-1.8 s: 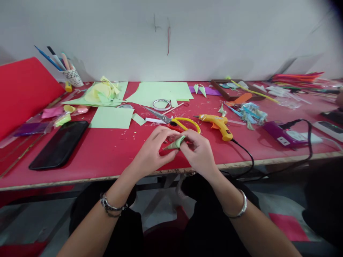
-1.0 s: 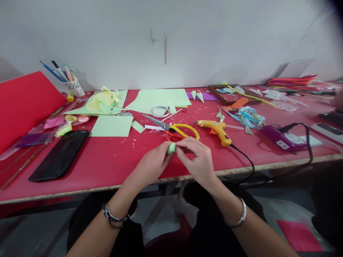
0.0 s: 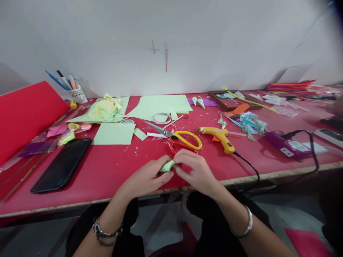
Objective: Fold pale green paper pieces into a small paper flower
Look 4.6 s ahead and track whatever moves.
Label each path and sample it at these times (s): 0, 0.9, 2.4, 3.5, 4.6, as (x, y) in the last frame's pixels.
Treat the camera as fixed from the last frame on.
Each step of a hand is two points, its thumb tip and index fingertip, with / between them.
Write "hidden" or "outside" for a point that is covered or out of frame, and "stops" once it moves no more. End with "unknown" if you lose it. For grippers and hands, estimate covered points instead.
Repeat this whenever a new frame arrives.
small rolled pale green paper cone: (166, 168) (164, 166) (158, 158) (159, 161) (160, 166)
pleated pale green paper petal piece: (171, 164) (168, 162) (173, 155) (173, 157) (175, 159)
left hand: (172, 172)/(171, 173) (170, 170)/(174, 169) (169, 161)/(168, 152) (172, 165)/(169, 159) (169, 166)/(170, 168)
right hand: (176, 166)/(172, 170) (171, 165)/(169, 167) (178, 156)/(178, 158) (178, 154)/(175, 153) (182, 156)/(174, 154)

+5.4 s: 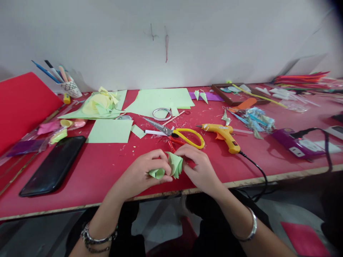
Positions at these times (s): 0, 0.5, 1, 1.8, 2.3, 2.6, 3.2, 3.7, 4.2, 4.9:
small rolled pale green paper cone: (157, 173) (157, 164) (158, 165) (160, 170) (155, 169) (160, 170) (161, 169) (159, 165) stops
pleated pale green paper petal piece: (175, 164) (174, 168) (174, 168) (174, 167) (180, 155) (180, 156) (180, 156) (171, 151) (173, 152) (174, 145)
left hand: (173, 177)/(168, 181) (170, 165)/(172, 155) (167, 161)/(162, 161) (166, 160)/(156, 172) (170, 163)/(170, 160) (177, 170)/(176, 159) (172, 163)/(175, 161) (168, 158)/(170, 155) (169, 160)/(171, 159) (172, 160)/(172, 160)
right hand: (183, 160)/(173, 160) (183, 164)/(172, 164) (182, 161)/(172, 163) (182, 161)/(172, 161) (183, 153)/(180, 151) (183, 153)/(180, 152) (182, 155)/(175, 148) (178, 159)/(171, 154) (176, 159)/(172, 158) (179, 159)/(173, 158)

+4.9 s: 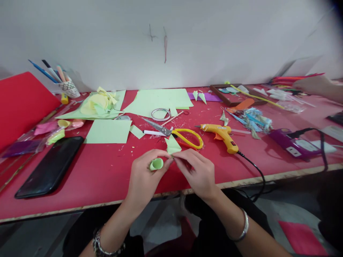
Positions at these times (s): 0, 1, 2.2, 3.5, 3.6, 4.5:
small rolled pale green paper cone: (156, 165) (154, 161) (160, 163) (155, 159) stops
pleated pale green paper petal piece: (173, 146) (171, 147) (175, 156) (172, 163) (172, 162) (174, 148)
right hand: (177, 159)/(171, 158) (176, 160)/(173, 159) (182, 154)/(177, 156) (177, 164)/(170, 166) (179, 163)/(171, 165) (177, 160)/(174, 152)

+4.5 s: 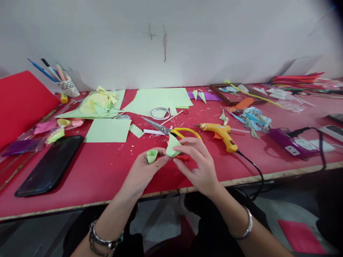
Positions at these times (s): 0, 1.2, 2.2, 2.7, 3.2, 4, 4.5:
small rolled pale green paper cone: (152, 156) (150, 155) (155, 158) (160, 161) (157, 157) stops
pleated pale green paper petal piece: (173, 146) (174, 155) (173, 157) (181, 159) (179, 159) (178, 165) (175, 166)
left hand: (169, 156)/(168, 155) (166, 154)/(164, 156) (166, 154)/(166, 157) (174, 163)/(172, 168) (173, 159)/(167, 163) (174, 161)/(165, 165) (173, 162)/(165, 165)
right hand: (177, 159)/(173, 150) (180, 161)/(176, 148) (184, 155)/(178, 151) (187, 151)/(190, 146) (180, 164)/(174, 154) (182, 169)/(169, 161) (179, 169)/(171, 167)

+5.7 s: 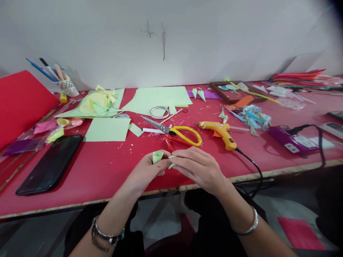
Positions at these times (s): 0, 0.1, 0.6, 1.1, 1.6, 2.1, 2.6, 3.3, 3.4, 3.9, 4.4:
small rolled pale green paper cone: (157, 157) (157, 157) (171, 163) (170, 164) (169, 164) (169, 164) (169, 167) (168, 170) (167, 169) (166, 170) (165, 167)
pleated pale green paper petal piece: (172, 163) (172, 163) (180, 157) (180, 161) (180, 160) (177, 161) (178, 165) (175, 168) (175, 168) (173, 170) (170, 164)
left hand: (173, 158)/(172, 161) (171, 157)/(172, 160) (177, 168)/(180, 167) (180, 167)/(183, 163) (180, 167)/(179, 166) (178, 166)/(179, 166) (179, 174)/(179, 170) (176, 175)/(176, 173) (176, 175)/(176, 173) (177, 175)/(177, 174) (174, 170)/(174, 169)
right hand: (178, 166)/(169, 164) (179, 166)/(170, 164) (181, 154)/(178, 152) (176, 157)/(175, 157) (177, 157)/(173, 152) (180, 157)/(175, 158) (179, 161)/(174, 162) (180, 167)/(175, 169) (180, 167)/(175, 171) (178, 169)/(173, 174) (176, 170)/(167, 170)

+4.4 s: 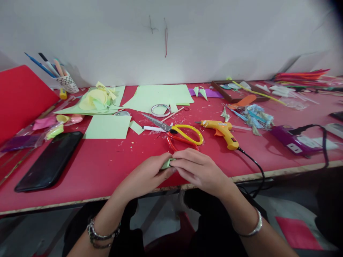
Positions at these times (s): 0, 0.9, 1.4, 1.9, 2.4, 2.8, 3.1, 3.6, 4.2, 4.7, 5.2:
pleated pale green paper petal piece: (171, 162) (170, 167) (171, 169) (172, 167) (176, 167) (174, 164) (174, 165) (175, 164) (171, 156) (172, 159) (175, 152)
left hand: (176, 168)/(175, 167) (175, 174)/(173, 173) (173, 173)/(174, 172) (170, 171)/(171, 170) (170, 170)/(170, 169) (171, 165)/(166, 165) (172, 168)/(169, 169) (179, 176)/(176, 170) (171, 167)/(175, 160) (171, 167)/(171, 167) (177, 163)/(178, 161)
right hand: (178, 168)/(169, 168) (177, 167)/(171, 169) (175, 168)/(170, 170) (175, 166)/(171, 168) (172, 168)/(170, 164) (176, 168)/(174, 163) (176, 168)/(172, 165) (177, 166)/(175, 164) (175, 161)/(172, 160) (177, 157)/(174, 156) (179, 154)/(181, 149)

